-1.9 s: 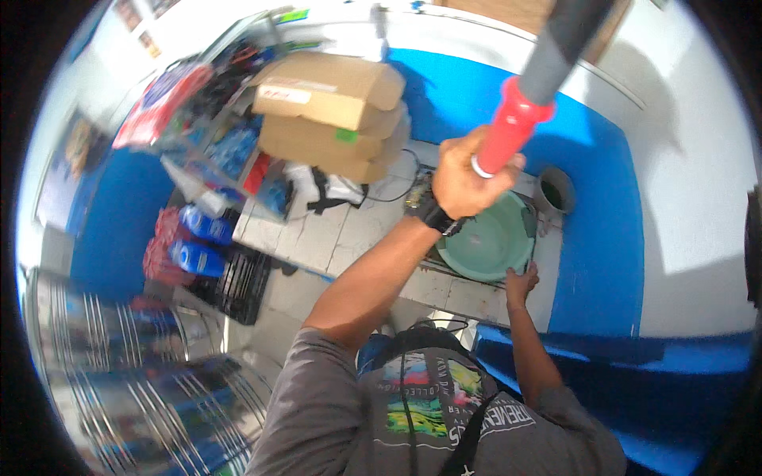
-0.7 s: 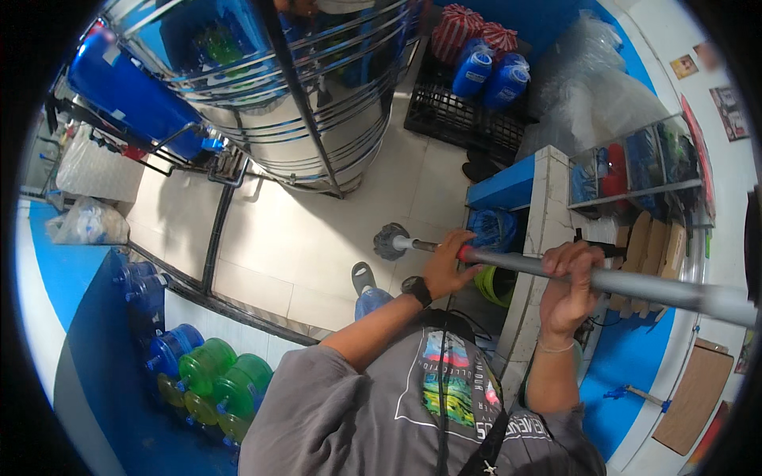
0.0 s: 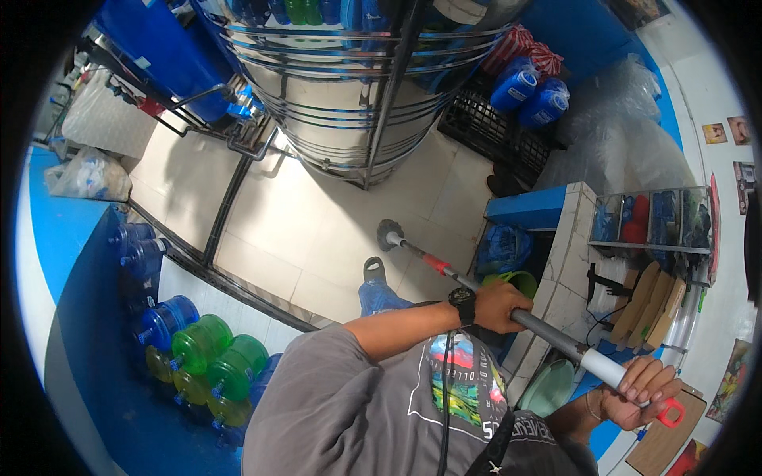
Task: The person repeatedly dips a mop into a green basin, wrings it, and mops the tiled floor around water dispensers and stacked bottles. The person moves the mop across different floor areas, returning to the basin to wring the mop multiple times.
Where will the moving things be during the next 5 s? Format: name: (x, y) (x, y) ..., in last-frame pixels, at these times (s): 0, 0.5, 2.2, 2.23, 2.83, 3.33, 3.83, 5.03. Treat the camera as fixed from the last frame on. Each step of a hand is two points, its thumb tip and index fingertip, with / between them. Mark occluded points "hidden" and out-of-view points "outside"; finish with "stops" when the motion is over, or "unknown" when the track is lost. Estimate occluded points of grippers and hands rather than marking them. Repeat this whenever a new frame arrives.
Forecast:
gray and red mop: (437, 264) (394, 239) (496, 260) (490, 257) (306, 183) (251, 212) (234, 187) (216, 280)
left hand: (511, 319)/(515, 310) (439, 266)/(445, 259) (506, 284)/(504, 278) (500, 280)/(498, 274) (359, 202)/(353, 197) (309, 222)/(302, 229) (287, 202)/(284, 211) (269, 251)/(272, 262)
right hand: (653, 398)/(647, 393) (523, 299)/(520, 303) (577, 310)/(575, 315) (573, 306)/(571, 312) (382, 217)/(383, 219) (283, 258)/(293, 251) (237, 218)/(254, 199) (214, 273)/(224, 265)

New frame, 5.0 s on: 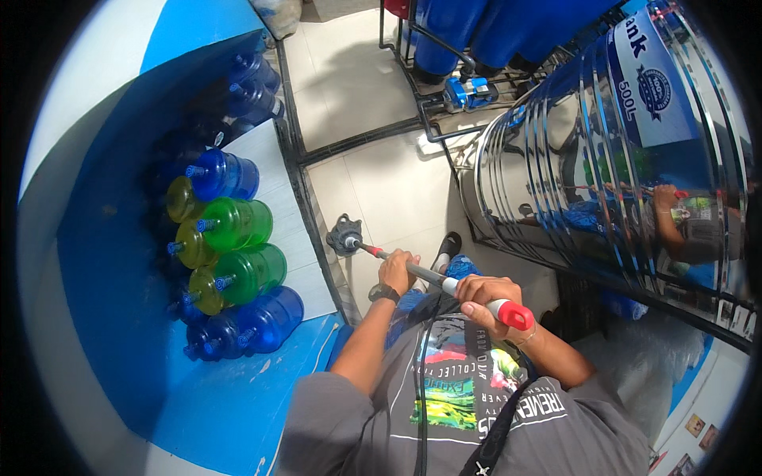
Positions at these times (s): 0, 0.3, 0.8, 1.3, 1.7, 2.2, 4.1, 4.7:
gray and red mop: (376, 252) (384, 181) (430, 109) (373, 39) (321, 37) (288, 30) (376, 15) (366, 11)
left hand: (419, 257)/(410, 264) (421, 206)/(411, 210) (463, 154)/(449, 156) (439, 91)/(422, 94) (381, 76)/(370, 80) (324, 63)/(320, 60) (395, 69)/(400, 66) (385, 67)/(391, 63)
right hand: (458, 311)/(475, 316) (438, 257)/(453, 265) (442, 137)/(459, 143) (475, 3)/(499, 12) (356, 3)/(366, 11) (307, 31)/(310, 34) (368, 23)/(373, 29) outside/(374, 2)

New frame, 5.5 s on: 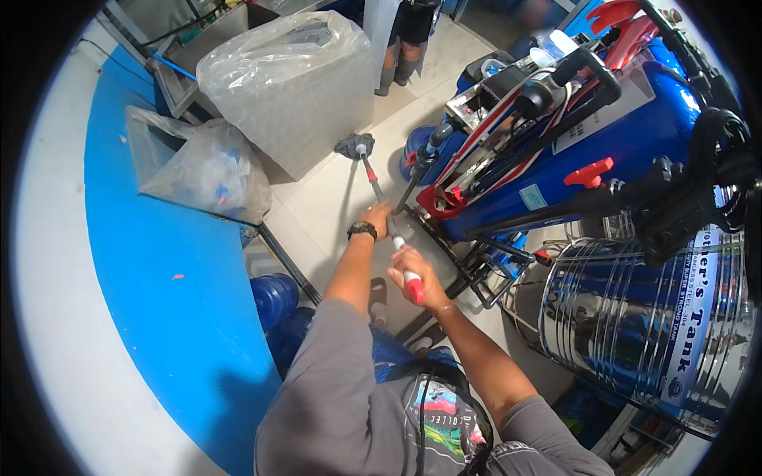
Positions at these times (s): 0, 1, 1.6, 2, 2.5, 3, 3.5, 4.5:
gray and red mop: (371, 176) (342, 195) (355, 291) (295, 223) (330, 185) (395, 102) (440, 50) (463, 23)
left hand: (392, 226)/(391, 214) (389, 231)/(378, 231) (407, 316)/(393, 319) (340, 247)/(332, 251) (372, 226)/(360, 229) (388, 156)/(385, 146) (399, 61)/(414, 71) (443, 58)/(436, 54)
right hand: (390, 275)/(401, 275) (387, 280)/(405, 283) (418, 405)/(434, 399) (324, 301)/(340, 300) (349, 240)/(365, 257) (347, 126)/(352, 133) (396, 43)/(399, 52) (425, 2)/(431, 9)

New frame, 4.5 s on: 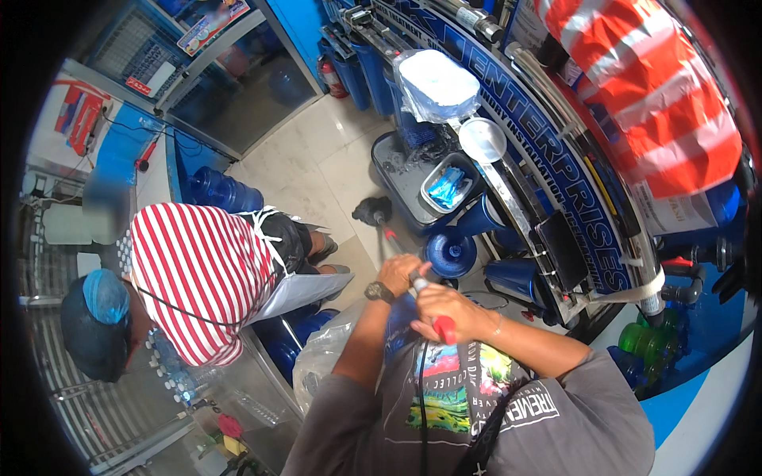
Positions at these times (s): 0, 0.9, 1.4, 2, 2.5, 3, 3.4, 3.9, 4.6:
gray and red mop: (389, 234) (317, 105) (324, 125) (261, 108) (292, 136) (303, 152) (285, 142) (257, 147) (274, 162)
left hand: (429, 266)/(415, 271) (354, 154)/(350, 153) (380, 173)/(375, 176) (295, 131)/(295, 129) (351, 171)/(354, 166) (368, 199)/(376, 189) (341, 180)/(339, 184) (302, 183)/(300, 182) (323, 205)/(333, 197)
right hand: (415, 327)/(435, 323) (324, 160)/(337, 157) (337, 156)/(354, 160) (273, 122)/(281, 120) (331, 137)/(344, 132) (317, 141)/(338, 138) (276, 142)/(292, 133) (284, 175)/(294, 170) (305, 168)/(313, 162)

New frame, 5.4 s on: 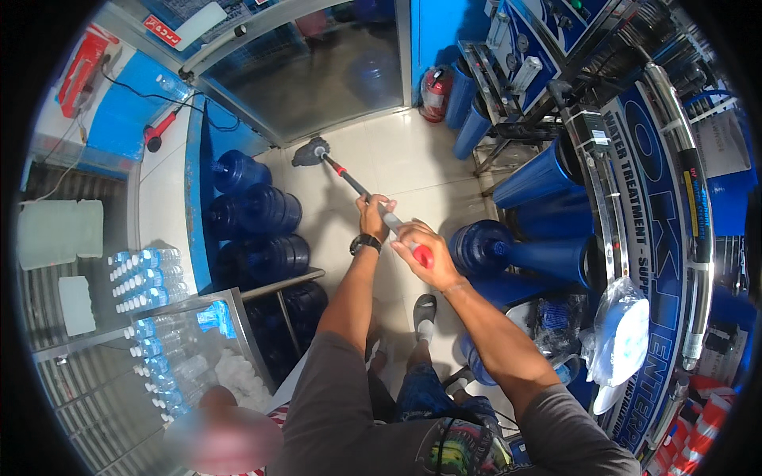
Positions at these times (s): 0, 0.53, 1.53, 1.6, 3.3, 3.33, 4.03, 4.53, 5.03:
gray and red mop: (341, 170) (380, 198) (465, 362) (459, 353) (480, 334) (481, 348) (495, 471) (443, 420) (470, 449)
left hand: (392, 204)/(384, 200) (414, 244)/(404, 242) (498, 387)/(483, 386) (484, 369)/(471, 370) (481, 339)/(471, 338) (483, 350)/(471, 349) (502, 446)/(492, 445) (450, 400)/(442, 397) (476, 437)/(471, 433)
right hand: (394, 247)/(403, 248) (420, 305)/(430, 307) (512, 465)/(520, 464) (499, 452)/(509, 452) (477, 431)/(484, 428) (481, 442)/(487, 439) outside outside outside

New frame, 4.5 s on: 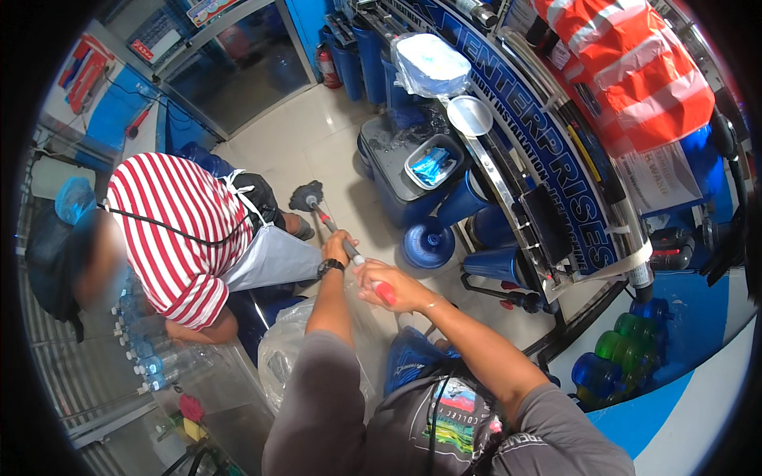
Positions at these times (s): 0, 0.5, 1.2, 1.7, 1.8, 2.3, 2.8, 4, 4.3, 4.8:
gray and red mop: (325, 218) (375, 263) (554, 385) (580, 367) (584, 356) (645, 333) (637, 319) (678, 223) (686, 233) (683, 242)
left hand: (359, 243)/(349, 240) (411, 294)/(401, 287) (528, 385)/(520, 378) (551, 383)/(550, 376) (548, 375)/(549, 369) (615, 360)/(618, 359) (602, 354)/(604, 349) (658, 248)/(661, 242) (672, 268)/(674, 269) (669, 275)/(668, 276)
right hand: (362, 297)/(375, 291) (442, 361)/(449, 359) (569, 445)/(575, 445) (589, 434)/(585, 440) (584, 429)/(580, 434) (651, 408)/(649, 414) (638, 367)/(635, 375) (678, 242)/(680, 243) (694, 265)/(695, 266) (698, 267)/(698, 270)

